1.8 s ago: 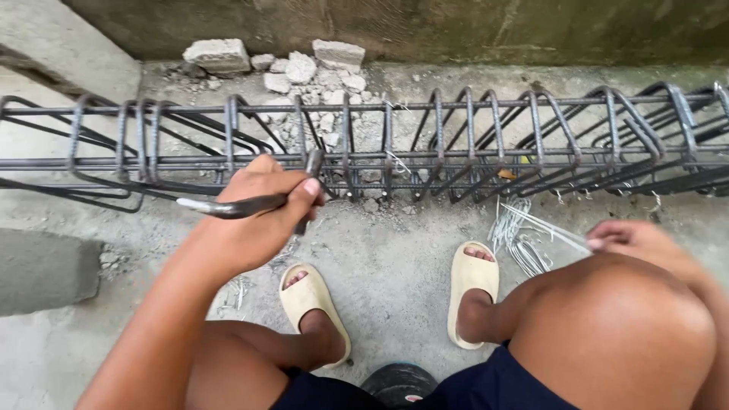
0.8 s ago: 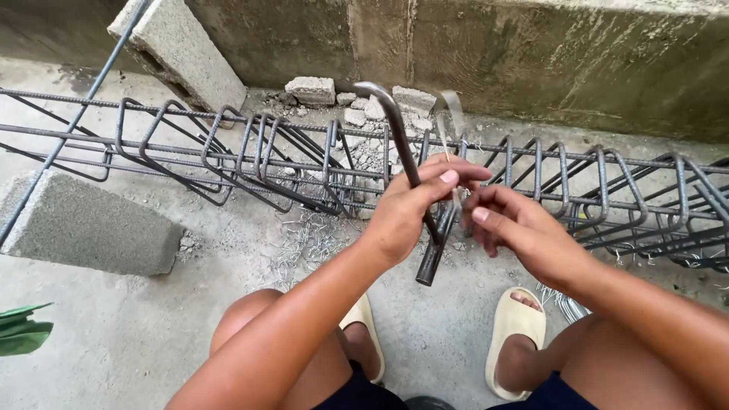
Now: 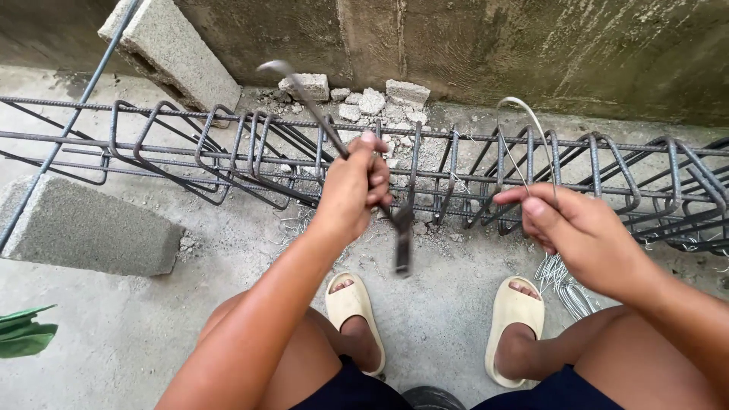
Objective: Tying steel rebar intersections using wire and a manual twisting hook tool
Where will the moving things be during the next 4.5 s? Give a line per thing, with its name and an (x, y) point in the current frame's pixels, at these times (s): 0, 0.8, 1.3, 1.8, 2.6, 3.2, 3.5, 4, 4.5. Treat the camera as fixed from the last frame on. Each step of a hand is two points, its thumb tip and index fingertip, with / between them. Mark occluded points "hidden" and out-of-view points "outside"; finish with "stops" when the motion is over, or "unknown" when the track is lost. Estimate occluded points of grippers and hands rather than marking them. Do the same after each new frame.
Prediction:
T-handled steel twisting hook: (339, 148) (402, 227) (399, 219) (393, 245) (476, 252) (468, 320) (493, 325) (488, 323) (487, 348)
folded piece of tie wire: (526, 142) hidden hidden (662, 401) (453, 255) (465, 330) (495, 335) (497, 344) (473, 369)
left hand: (369, 137)/(386, 151) (407, 219)/(408, 206) (393, 219)/(391, 193) (374, 213)/(405, 219) (471, 249)/(498, 269) (503, 324)/(488, 360) (489, 304)/(497, 345) (479, 326)/(455, 349) (476, 339)/(455, 373)
right hand: (532, 206)/(499, 203) outside (703, 384)/(693, 379) (602, 341)/(595, 328) (463, 317)/(463, 349) (482, 293)/(471, 283) (513, 279)/(502, 287) (521, 349)/(485, 312) (518, 374)/(495, 328)

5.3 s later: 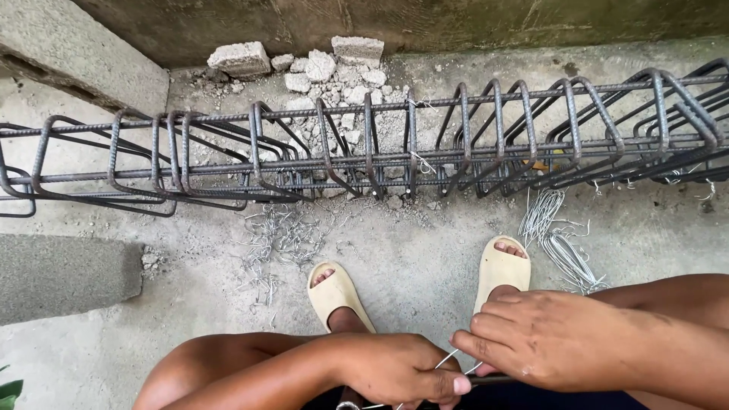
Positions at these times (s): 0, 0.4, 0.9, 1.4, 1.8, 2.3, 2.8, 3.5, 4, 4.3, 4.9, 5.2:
T-handled steel twisting hook: (476, 382) (479, 393) (476, 399) (469, 394) (476, 389) (463, 323) (465, 300) (427, 181) (385, 116) (362, 101) (474, 107) (473, 123)
folded piece of tie wire: (453, 361) (456, 368) (456, 373) (445, 368) (460, 373) (464, 321) (468, 290) (428, 180) (389, 129) (367, 121) (283, 87) (319, 100)
left hand: (459, 383)/(432, 409) (460, 388)/outside (458, 395)/outside (455, 380)/(414, 408) (459, 380)/outside (456, 326)/(447, 353) (451, 308)/(454, 336) (417, 182)/(418, 216) (364, 124)/(391, 145) (340, 109)/(363, 117) (282, 97)/(297, 96) (317, 110)/(325, 116)
right hand: (485, 370)/(457, 336) (488, 375)/(469, 346) (503, 383)/(475, 359) (484, 374)/(464, 354) (555, 364)/(506, 347) (495, 325)/(470, 307) (501, 287)/(482, 277) (459, 213)/(454, 199) (445, 176)/(434, 141) (387, 242)/(365, 190) (547, 134)/(544, 118) (546, 165)/(532, 135)

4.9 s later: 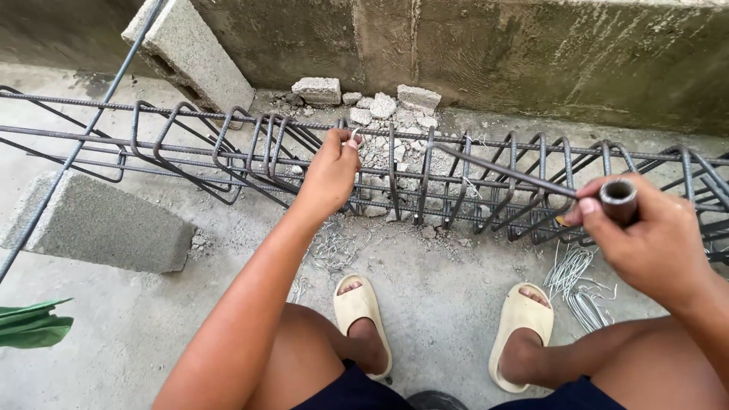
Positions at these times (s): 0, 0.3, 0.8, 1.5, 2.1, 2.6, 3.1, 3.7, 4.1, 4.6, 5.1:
T-handled steel twisting hook: (518, 177) (513, 189) (528, 226) (522, 248) (514, 256) (519, 261) (525, 254) (533, 251) (507, 207) (485, 173) (484, 167)
folded piece of tie wire: (354, 134) (375, 148) (396, 161) (392, 147) hidden hidden hidden hidden hidden (403, 148) (403, 148)
left hand: (353, 142)/(362, 143) (373, 156)/(377, 162) (394, 167)/(389, 171) (374, 148)/(383, 135) (384, 136)/(385, 139) (398, 146)/(397, 149) (401, 143)/(400, 141) (402, 143)/(399, 145) (405, 142)/(397, 144) (404, 140)/(403, 143) (402, 137)/(402, 141)
right hand: (582, 209)/(580, 195) (577, 236)/(566, 208) (609, 283)/(591, 248) (606, 304)/(581, 270) (581, 310)/(562, 278) (587, 314)/(570, 282) (582, 303)/(570, 274) (600, 299)/(579, 266) (591, 233)/(550, 226) (563, 189)/(529, 188) (549, 195)/(528, 184)

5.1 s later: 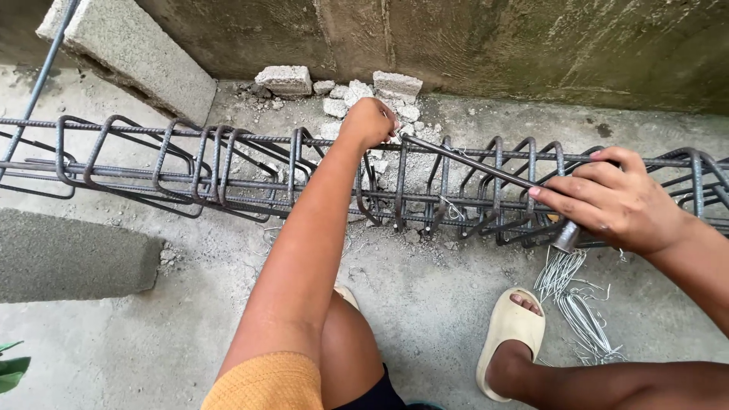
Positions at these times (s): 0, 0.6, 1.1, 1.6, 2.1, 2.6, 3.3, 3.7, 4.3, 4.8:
T-handled steel twisting hook: (484, 167) (481, 165) (486, 167) (506, 157) (507, 161) (501, 166) (533, 126) (559, 117) (581, 170) (558, 164)
folded piece of tie wire: (394, 138) (396, 136) (403, 133) (408, 126) (414, 124) (415, 125) (414, 137) hidden hidden hidden
rectangular rebar stirrup: (401, 182) (401, 182) (401, 182) (401, 182) (409, 179) (409, 180) (409, 179) (415, 178) stops
left hand: (393, 126)/(393, 130) (392, 121)/(396, 130) (409, 124)/(398, 123) (405, 120)/(396, 112) (415, 124)/(406, 111) (417, 124)/(403, 106) (411, 145)/(421, 121) (404, 271)/(401, 276) (418, 249)/(425, 237) (408, 249)/(417, 238)
right hand: (559, 201)/(535, 189) (551, 186)/(523, 186) (553, 194)/(522, 193) (601, 184)/(563, 186) (599, 190)/(560, 187) (582, 202)/(552, 191) (612, 189)/(593, 160) (640, 167)/(631, 153) (679, 206)/(693, 227) (639, 210)/(645, 195)

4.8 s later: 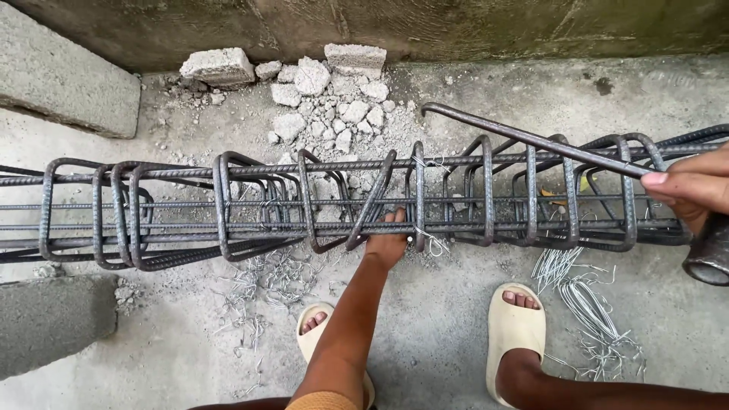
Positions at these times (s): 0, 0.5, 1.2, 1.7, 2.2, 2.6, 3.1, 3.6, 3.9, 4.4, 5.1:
T-handled steel twisting hook: (547, 143) (532, 162) (424, 190) (398, 174) (419, 176) (433, 182) (481, 170) (530, 192) (532, 210) (534, 226) (498, 121)
folded piece of tie wire: hidden hidden (390, 216) (401, 216) (392, 212) (367, 228) (306, 185) (355, 119) (376, 150) (370, 152) (361, 140)
left hand: (388, 240)/(397, 226) (392, 268)/(394, 263) (382, 216)/(375, 222) (397, 212)/(394, 212) (391, 213)/(385, 216) (369, 242)/(360, 224) (310, 196)/(304, 204) (347, 122)/(344, 117) (370, 159)/(374, 150) (361, 150)/(357, 150) (349, 141)/(348, 141)
right hand: (645, 195)/(654, 179) (627, 201)/(619, 183) (478, 180)/(466, 172) (466, 173)/(448, 150) (485, 178)/(464, 159) (507, 176)/(488, 158) (603, 172)/(565, 147) (645, 217)/(609, 189) (646, 242)/(613, 207) (649, 256)/(608, 231) (570, 132)/(562, 121)

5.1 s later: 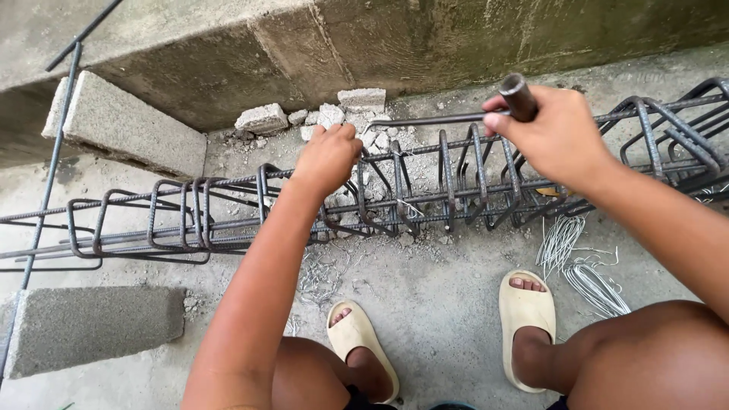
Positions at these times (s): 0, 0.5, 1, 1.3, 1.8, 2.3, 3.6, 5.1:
T-handled steel twisting hook: (442, 120) (416, 105) (408, 113) (407, 117) (408, 123) (414, 140) (443, 186) (453, 168)
left hand: (353, 156)/(353, 157) (349, 168)/(345, 168) (356, 169)/(351, 173) (353, 168)/(351, 169) (351, 165)/(347, 165) (353, 165)/(348, 165) (359, 156)/(361, 152) (359, 147)/(363, 144)
right hand: (491, 120)/(487, 114) (455, 78)/(476, 102) (447, 75)/(468, 90) (444, 88)/(456, 96) (450, 110)/(457, 114) (469, 141)/(460, 134) (509, 239)/(479, 192) (516, 205)/(494, 171)

